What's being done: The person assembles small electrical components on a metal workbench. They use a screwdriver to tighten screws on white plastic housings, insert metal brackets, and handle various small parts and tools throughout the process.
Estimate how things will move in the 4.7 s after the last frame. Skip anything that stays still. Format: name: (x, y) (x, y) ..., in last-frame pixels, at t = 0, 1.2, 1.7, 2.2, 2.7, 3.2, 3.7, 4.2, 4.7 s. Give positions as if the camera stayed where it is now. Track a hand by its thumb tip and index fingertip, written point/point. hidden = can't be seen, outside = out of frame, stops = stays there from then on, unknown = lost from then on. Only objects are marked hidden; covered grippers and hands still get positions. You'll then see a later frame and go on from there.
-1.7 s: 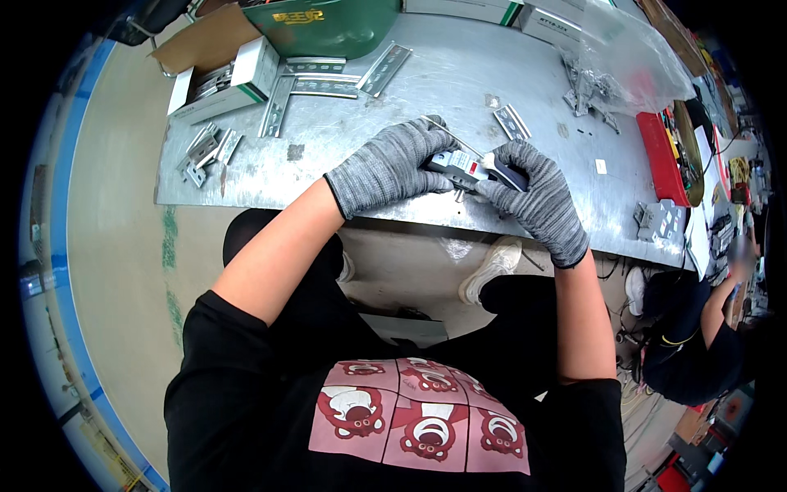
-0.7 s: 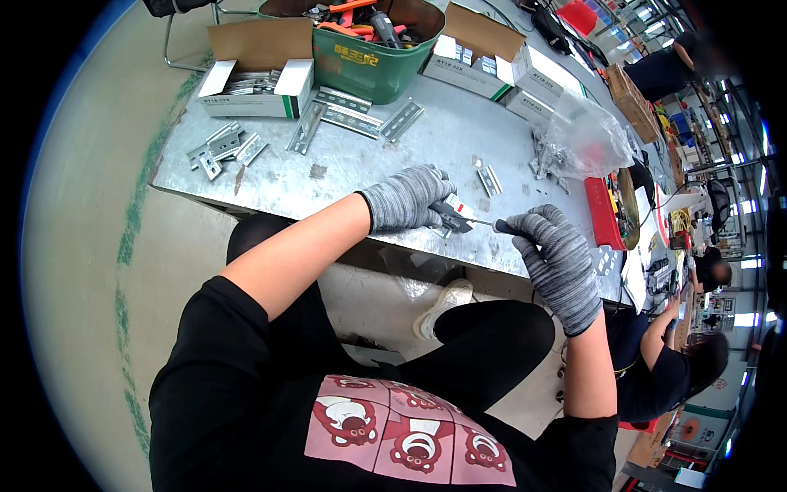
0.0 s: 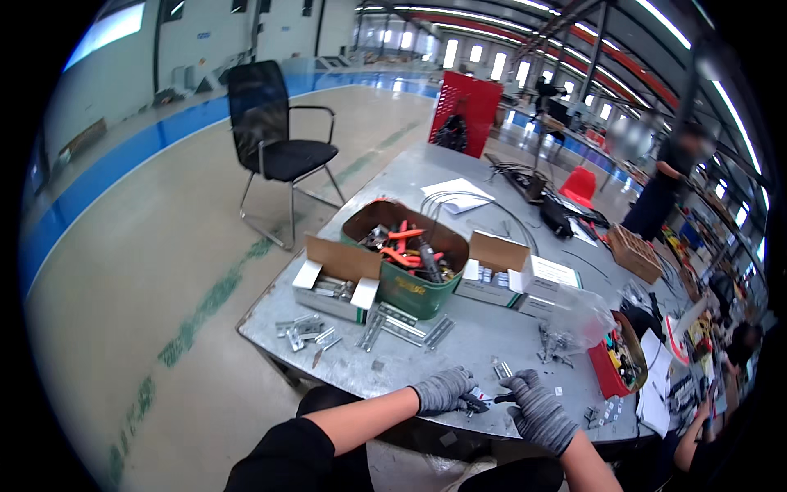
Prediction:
screwdriver with dark handle: (498, 399) (500, 395) (502, 394) (501, 395) (500, 397) (516, 402) (505, 396) stops
right hand: (512, 400)/(508, 384) (503, 399)/(504, 372) (508, 397)/(505, 377) (507, 405)/(504, 395) (509, 397)/(514, 391) (528, 415)/(525, 404) (515, 399)/(512, 387) (515, 390)/(513, 366) (514, 390)/(514, 369)

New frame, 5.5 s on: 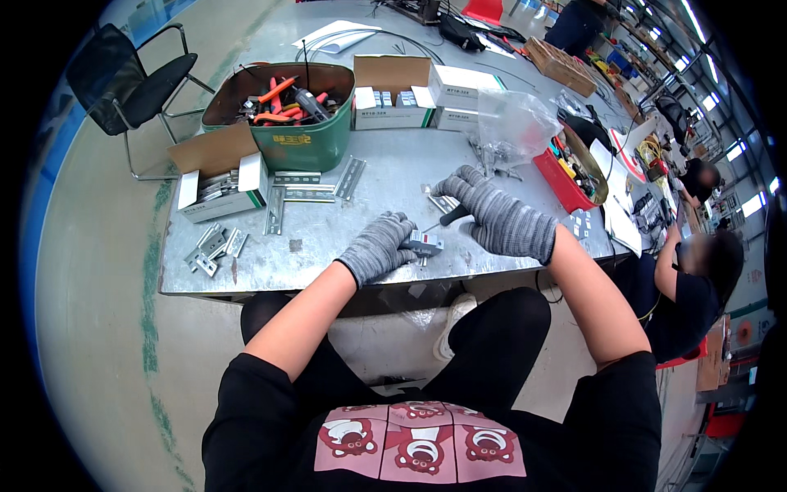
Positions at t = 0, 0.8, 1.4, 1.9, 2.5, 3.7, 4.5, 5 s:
right hand: (458, 216)/(446, 193) (450, 222)/(440, 184) (451, 216)/(440, 180) (450, 221)/(441, 194) (455, 215)/(448, 189) (456, 219)/(450, 196) (458, 222)/(455, 212) (463, 231)/(455, 222)

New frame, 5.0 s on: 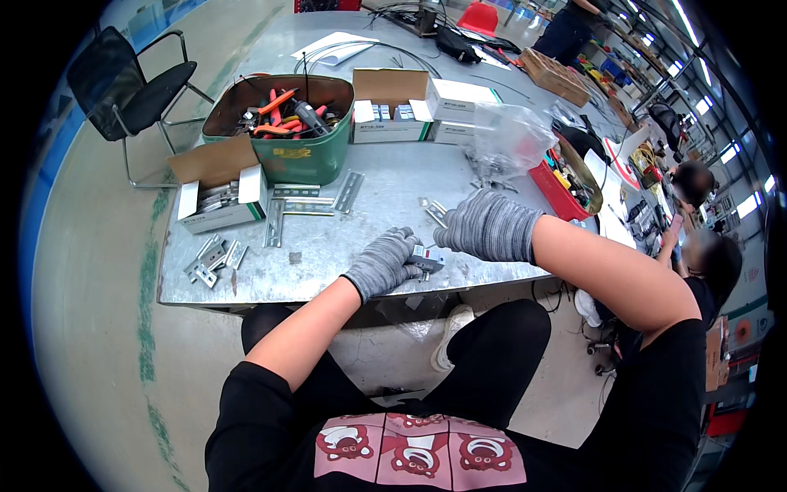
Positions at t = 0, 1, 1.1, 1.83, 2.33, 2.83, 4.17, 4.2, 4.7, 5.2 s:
screwdriver with dark handle: (435, 244) (431, 248) (435, 250) (474, 211) (437, 219) (552, 218) (462, 206) (461, 205) (475, 189) (448, 213)
white fuse holder assembly with rail and clamps: (424, 261) (429, 262) (430, 265) (422, 234) (426, 233) (530, 217) (540, 224) stops
white fuse holder: hidden hidden hidden hidden hidden hidden (395, 113) (393, 113) (425, 130) (422, 235)
left hand: (418, 273)/(413, 248) (423, 275)/(418, 247) (425, 275)/(419, 249) (402, 236)/(411, 214) (409, 226)/(409, 215) (408, 236)/(411, 226) (396, 120)/(397, 102) (393, 122)/(395, 103) (418, 134)/(417, 110) (425, 242)/(423, 203)
right hand: (461, 243)/(453, 234) (455, 255)/(449, 247) (463, 259)/(450, 253) (459, 224)/(464, 218) (430, 230)/(427, 233) (540, 219)/(544, 217) (457, 213)/(458, 207) (457, 212)/(458, 206) (462, 198)/(464, 188) (444, 229)/(442, 213)

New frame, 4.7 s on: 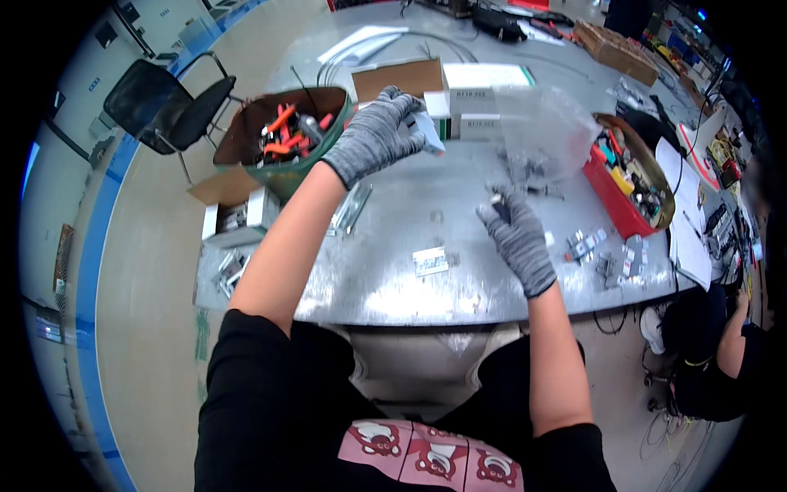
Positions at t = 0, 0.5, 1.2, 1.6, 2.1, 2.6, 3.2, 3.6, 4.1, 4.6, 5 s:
screwdriver with dark handle: (497, 199) (463, 230) (444, 237) (445, 236) (487, 302) (463, 292) (453, 261) (440, 276) (445, 279) (462, 256) (463, 257)
white fuse holder: (425, 132) (425, 266) (429, 257) stops
short metal DIN rail: (430, 261) (430, 261) (421, 268) (418, 270) (409, 276) (410, 275) (416, 272) (411, 273) (414, 271) stops
left hand: (415, 138)/(414, 109) (428, 267)/(430, 219) (433, 267)/(425, 228) (425, 272)/(419, 226) (430, 266)/(429, 228) stops
right hand: (478, 212)/(485, 197) (456, 250)/(458, 229) (442, 263)/(449, 246) (443, 266)/(449, 243) (517, 314)/(504, 291) (483, 303)/(476, 290) (465, 253)/(461, 248) (456, 273)/(450, 267) (467, 283)/(459, 276) (476, 250)/(471, 250) (477, 249)/(473, 247)

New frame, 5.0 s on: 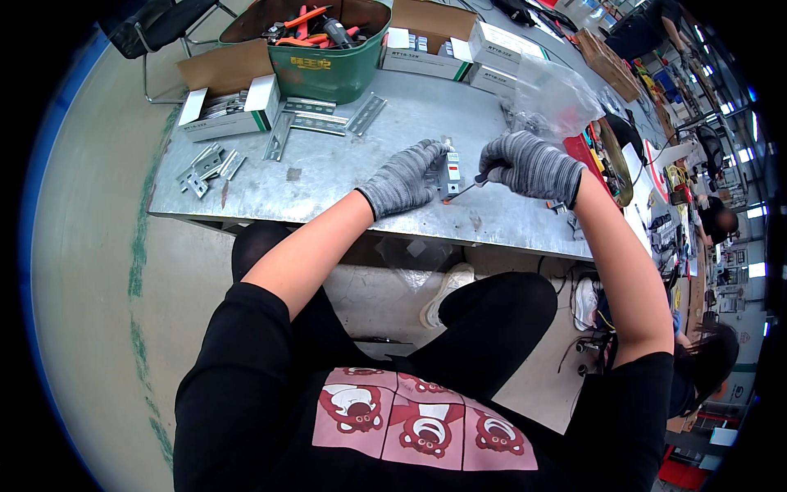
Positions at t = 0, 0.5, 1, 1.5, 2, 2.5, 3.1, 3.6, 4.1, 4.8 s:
screwdriver with dark handle: (480, 180) (516, 151) (464, 167) (460, 166) (502, 160) (528, 147) (532, 150) (476, 144) (540, 144) (528, 141)
small grey end clamp: hidden hidden hidden hidden hidden hidden (522, 153) (464, 154) (425, 144) (440, 170)
left hand: (436, 182)/(444, 152) (438, 182)/(445, 149) (431, 188)/(429, 165) (432, 183)/(430, 166) (427, 188)/(430, 161) (428, 198)/(426, 167) (421, 165)/(418, 151) (451, 163)/(453, 145) (414, 157)/(422, 141) (428, 174)/(420, 166)
right hand: (495, 175)/(490, 173) (523, 176)/(520, 158) (451, 193)/(461, 181) (448, 188)/(458, 182) (488, 173)/(485, 168) (522, 148)/(528, 151) (520, 156)/(515, 166) (467, 162)/(461, 161) (525, 148)/(532, 147) (513, 147)/(513, 148)

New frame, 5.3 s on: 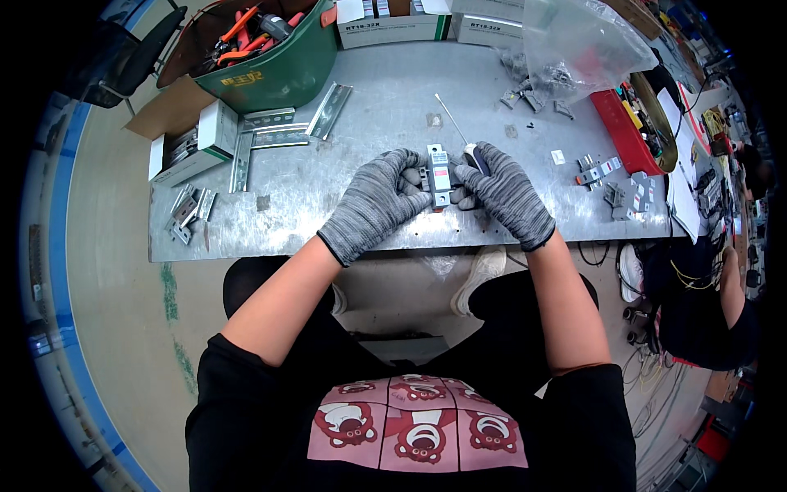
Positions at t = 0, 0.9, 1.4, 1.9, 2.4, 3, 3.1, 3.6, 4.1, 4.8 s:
screwdriver with dark handle: (471, 149) (471, 147) (473, 146) (493, 131) (472, 114) (464, 135) (467, 136) (465, 115) (470, 125) (479, 126)
small grey end clamp: (457, 175) hidden hidden (475, 149) (383, 124) (359, 109) (367, 112) (356, 114) (367, 124) (377, 127)
left hand: (428, 194)/(416, 163) (427, 199)/(421, 173) (433, 201)/(426, 170) (426, 199)/(419, 161) (365, 117)/(380, 120) (356, 106)/(364, 105) (365, 114)/(368, 112) (364, 116)/(361, 105) (368, 126)/(368, 122) (378, 128)/(379, 126)
right hand: (458, 169)/(459, 166) (458, 162)/(463, 162) (461, 164)/(462, 159) (472, 153)/(479, 150) (475, 136)/(467, 119) (485, 151)/(480, 131) (490, 149)/(488, 129) (506, 123)/(511, 89) (511, 116)/(502, 80) (530, 106)/(501, 88)

